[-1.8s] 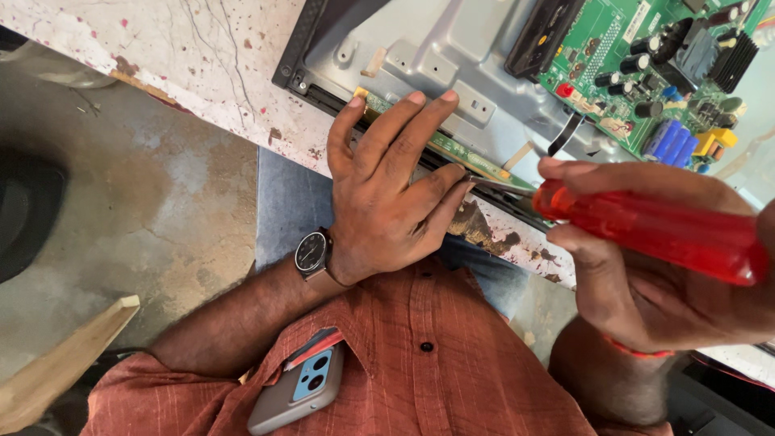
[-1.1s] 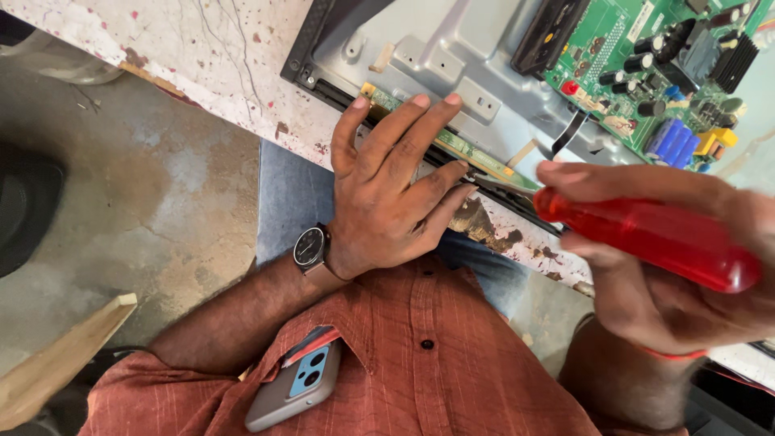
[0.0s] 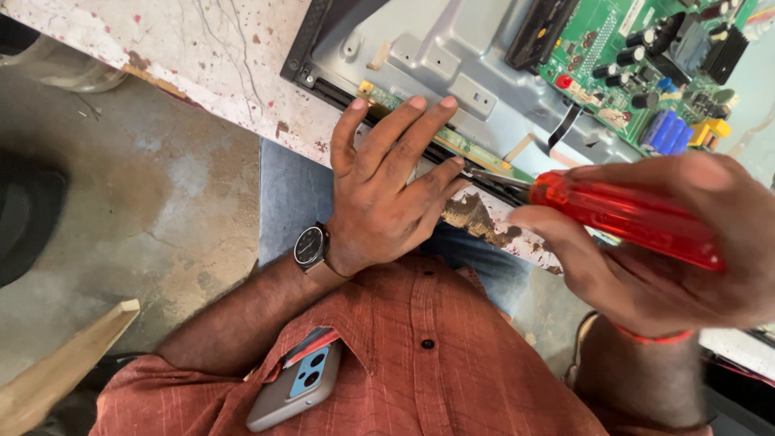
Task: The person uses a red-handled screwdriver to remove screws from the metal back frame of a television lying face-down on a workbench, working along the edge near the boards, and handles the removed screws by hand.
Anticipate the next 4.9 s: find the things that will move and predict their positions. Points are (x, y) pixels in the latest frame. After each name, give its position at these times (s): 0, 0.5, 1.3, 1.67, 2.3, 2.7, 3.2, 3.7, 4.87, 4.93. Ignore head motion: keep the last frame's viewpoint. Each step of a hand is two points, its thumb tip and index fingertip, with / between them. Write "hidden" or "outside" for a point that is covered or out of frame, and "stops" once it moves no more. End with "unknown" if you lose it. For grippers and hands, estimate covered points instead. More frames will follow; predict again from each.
red-handled screwdriver: (597, 208) (594, 189) (594, 203) (586, 188) (610, 207) (599, 199) (592, 202) (598, 213) outside outside
left hand: (455, 182)/(452, 165) (455, 180)/(450, 165) (457, 180)/(452, 166) (457, 179)/(451, 167) (465, 183)/(456, 172) (467, 182)/(461, 172) (469, 184)/(466, 171) (465, 183)/(466, 178) (431, 192)/(438, 187) (441, 194)/(445, 185)
right hand: (560, 207)/(699, 149) (556, 203)/(683, 125) (560, 211)/(666, 125) (572, 222)/(666, 143) (565, 214)/(628, 111) (565, 215)/(650, 141) (558, 222)/(644, 153) (578, 219)/(646, 175) outside outside

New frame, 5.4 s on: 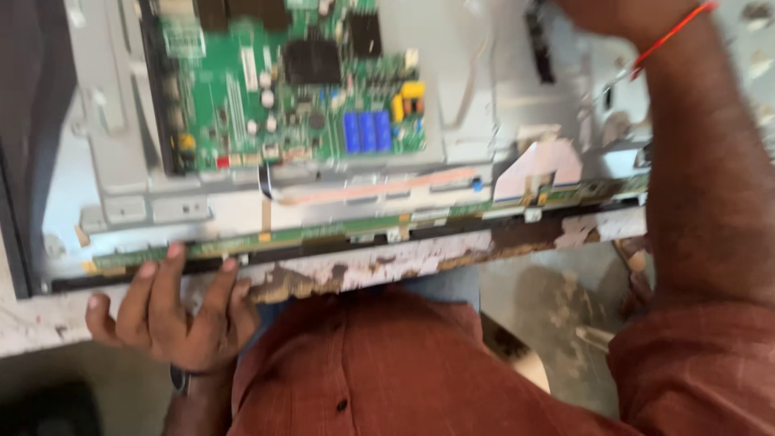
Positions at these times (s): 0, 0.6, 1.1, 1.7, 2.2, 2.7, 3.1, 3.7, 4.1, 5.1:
red-handled screwdriver: hidden hidden (586, 250) (452, 252) (440, 250) (434, 255) (434, 254) (447, 251) (578, 279) (502, 239)
left hand: (242, 272)/(235, 265) (276, 276)/(254, 255) (380, 250)/(375, 240) (371, 243)/(370, 226) (358, 236)/(360, 201) (359, 239)/(361, 205) (369, 241)/(364, 220) (374, 244)/(369, 237) (394, 240)/(381, 254) (402, 239)/(392, 241)

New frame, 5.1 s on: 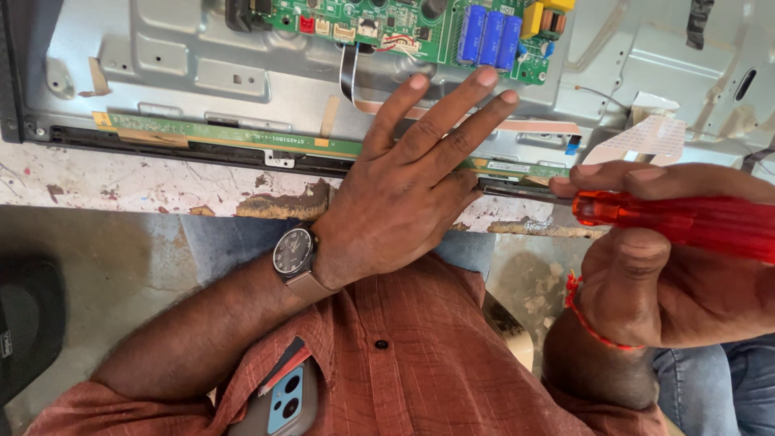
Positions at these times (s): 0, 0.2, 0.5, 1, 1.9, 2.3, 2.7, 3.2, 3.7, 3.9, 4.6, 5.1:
red-handled screwdriver: (636, 216) (634, 217) (630, 219) (620, 213) (614, 253) (617, 253) (611, 257) (605, 261) (613, 260) (604, 256) (603, 261) (614, 250)
left hand: (472, 188)/(458, 189) (471, 185)/(458, 186) (472, 182)/(457, 185) (463, 178)/(457, 183) (462, 176)/(459, 179) (460, 179)/(461, 174) (458, 175)/(465, 165) (450, 177)/(451, 176) (453, 179)/(454, 174) (455, 182)/(460, 171) (451, 182)/(448, 181) (447, 184)/(454, 177)
right hand: (631, 194)/(649, 154) (656, 206)/(663, 177) (631, 224)/(648, 190) (623, 230)/(644, 185) (581, 281)/(616, 192) (615, 291)/(634, 239) (595, 281)/(601, 196) (729, 290)/(624, 237) (684, 302)/(625, 216) (630, 306)/(624, 203) (628, 280)/(617, 193) (626, 285)/(641, 235)

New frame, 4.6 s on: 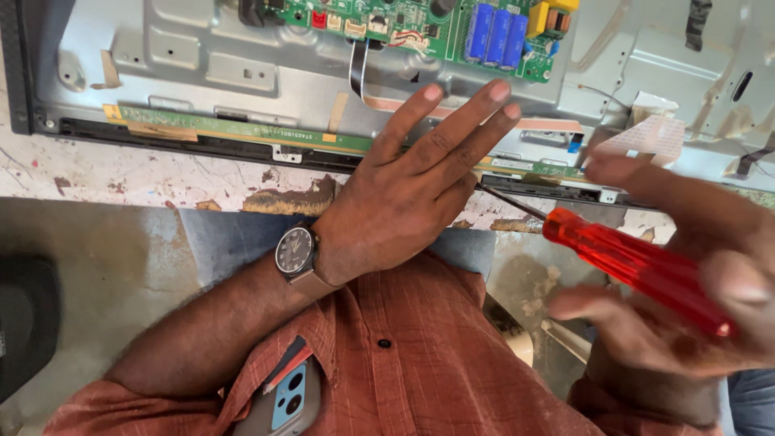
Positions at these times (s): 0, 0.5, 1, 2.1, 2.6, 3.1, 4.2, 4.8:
red-handled screwdriver: (609, 252) (617, 245) (616, 230) (622, 226) (619, 247) (647, 242) (663, 303) (675, 300)
left hand: (458, 177)/(455, 177) (455, 180)/(460, 173) (456, 181)/(457, 176) (459, 178)/(469, 165) (461, 182)/(465, 170) (471, 186)/(458, 188) (494, 173)/(543, 155) (502, 187)/(492, 187)
right hand: (635, 270)/(622, 187) (629, 279)/(644, 230) (570, 288)/(546, 233) (614, 250)/(651, 203) (631, 219)/(610, 183) (657, 262)/(676, 242) (678, 319)/(768, 308) (704, 314)/outside

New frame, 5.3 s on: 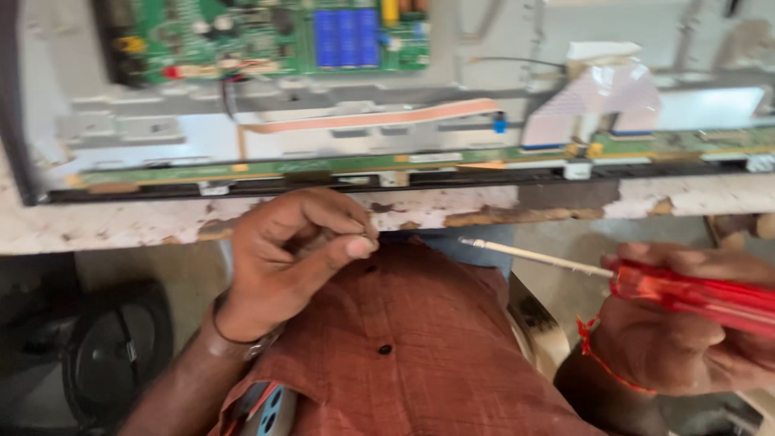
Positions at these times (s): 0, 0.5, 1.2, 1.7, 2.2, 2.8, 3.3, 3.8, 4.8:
red-handled screwdriver: (642, 282) (551, 278) (538, 286) (568, 307) (615, 273) (604, 213) (520, 184) (517, 190) (447, 177)
small metal screw: hidden (353, 239) (333, 227) (353, 227) (455, 222) (433, 179) (384, 169) (385, 168) hidden
left hand: (359, 241)/(355, 233) (328, 227)/(337, 220) (322, 231)/(332, 216) (333, 228)/(357, 220) (391, 257)/(397, 219) (340, 208)/(358, 176) (335, 188)/(339, 172) (332, 194)/(337, 172) (329, 215)/(332, 175)
right hand: (705, 322)/(702, 271) (613, 316)/(616, 259) (564, 285)/(573, 254) (594, 282)/(541, 278) (674, 326)/(716, 294) (674, 255)/(661, 205) (562, 204)/(575, 170) (545, 207)/(566, 185) (444, 195)/(450, 115)

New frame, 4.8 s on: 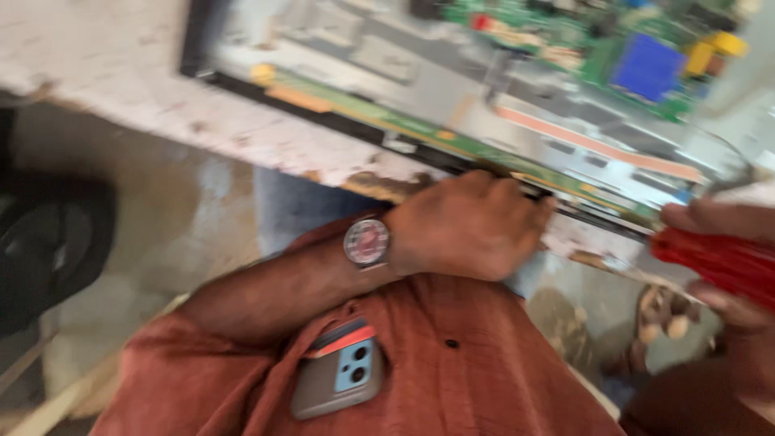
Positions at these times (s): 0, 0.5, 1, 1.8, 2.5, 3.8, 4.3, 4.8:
red-handled screwdriver: (684, 248) (689, 240) (718, 267) (734, 366) (709, 372) (740, 408) (736, 402) (745, 401)
small metal screw: hidden hidden hidden hidden hidden hidden (689, 363) (687, 348)
left hand: (514, 230)/(543, 198) (512, 234)/(539, 204) (516, 234)/(540, 212) (539, 236)/(556, 222) (576, 240)/(592, 221) (671, 355)/(680, 354) (691, 351)/(696, 346) (683, 348)/(686, 346)
right hand: (684, 264)/(706, 199) (672, 279)/(701, 235) (707, 272)/(739, 247) (764, 388)/outside (717, 380)/(751, 379) outside (765, 426)/outside (768, 423)/outside

